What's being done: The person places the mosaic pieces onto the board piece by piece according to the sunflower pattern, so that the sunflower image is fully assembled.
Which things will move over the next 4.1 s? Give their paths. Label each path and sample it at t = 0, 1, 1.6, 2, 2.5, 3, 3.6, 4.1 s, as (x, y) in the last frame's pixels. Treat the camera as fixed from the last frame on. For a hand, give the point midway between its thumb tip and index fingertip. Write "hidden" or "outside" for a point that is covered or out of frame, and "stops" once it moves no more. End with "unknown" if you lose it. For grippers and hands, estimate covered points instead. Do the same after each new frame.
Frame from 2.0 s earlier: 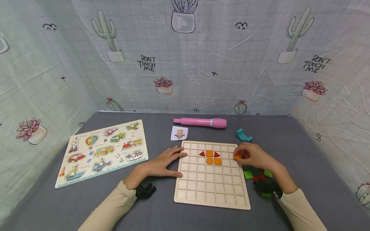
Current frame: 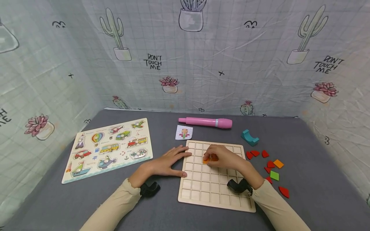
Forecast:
orange square tile: (279, 164) (279, 164) (279, 164) (278, 164) (278, 165) (279, 163) (273, 162) (255, 163)
right hand: (205, 163) (231, 167) (251, 169) (269, 165) (275, 168) (275, 166) (269, 165) (251, 166)

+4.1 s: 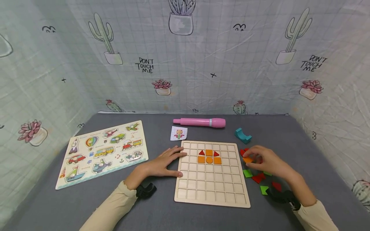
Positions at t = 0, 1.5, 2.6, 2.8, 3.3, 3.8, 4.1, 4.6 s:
orange square tile: (248, 160) (210, 169) stops
right hand: (245, 162) (208, 173) (225, 165) (233, 165) (251, 166) (257, 170) (255, 169) (250, 167)

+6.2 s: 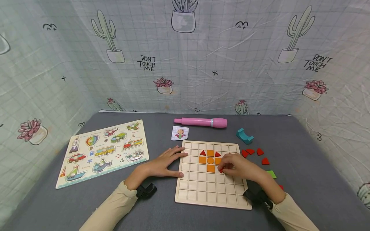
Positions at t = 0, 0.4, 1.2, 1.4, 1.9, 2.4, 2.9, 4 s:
red triangle tile: hidden hidden hidden hidden hidden hidden (262, 175) (256, 170)
right hand: (221, 172) (219, 171) (218, 169) (218, 170) (225, 169) (243, 170) (257, 177) (254, 172)

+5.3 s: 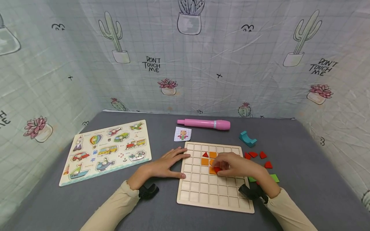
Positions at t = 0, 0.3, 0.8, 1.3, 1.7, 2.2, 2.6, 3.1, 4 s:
red triangle tile: (217, 169) (209, 168) (205, 169) stops
right hand: (214, 172) (207, 171) (202, 172) (202, 171) (208, 173) (225, 174) (238, 176) (246, 180) (248, 175)

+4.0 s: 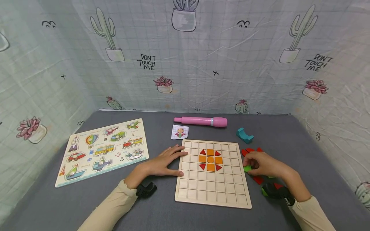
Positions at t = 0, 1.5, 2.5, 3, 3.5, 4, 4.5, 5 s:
green square tile: (247, 169) (220, 178) (212, 177) stops
right hand: (245, 171) (218, 181) (210, 181) (212, 180) (229, 175) (245, 175) (254, 183) (253, 180)

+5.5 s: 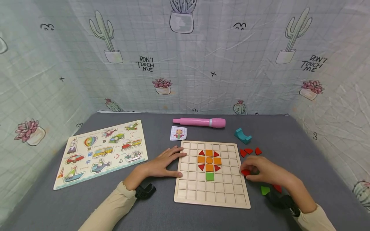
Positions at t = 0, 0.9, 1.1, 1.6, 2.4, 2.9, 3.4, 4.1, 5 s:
red quarter-circle tile: (246, 172) (221, 178) stops
red quarter-circle tile: (249, 151) (249, 151) (249, 151) (249, 151) (249, 151) (249, 151) (249, 152) (250, 156) (236, 170)
right hand: (242, 176) (219, 183) (218, 184) (217, 182) (225, 174) (240, 159) (244, 157) (246, 159) (231, 173)

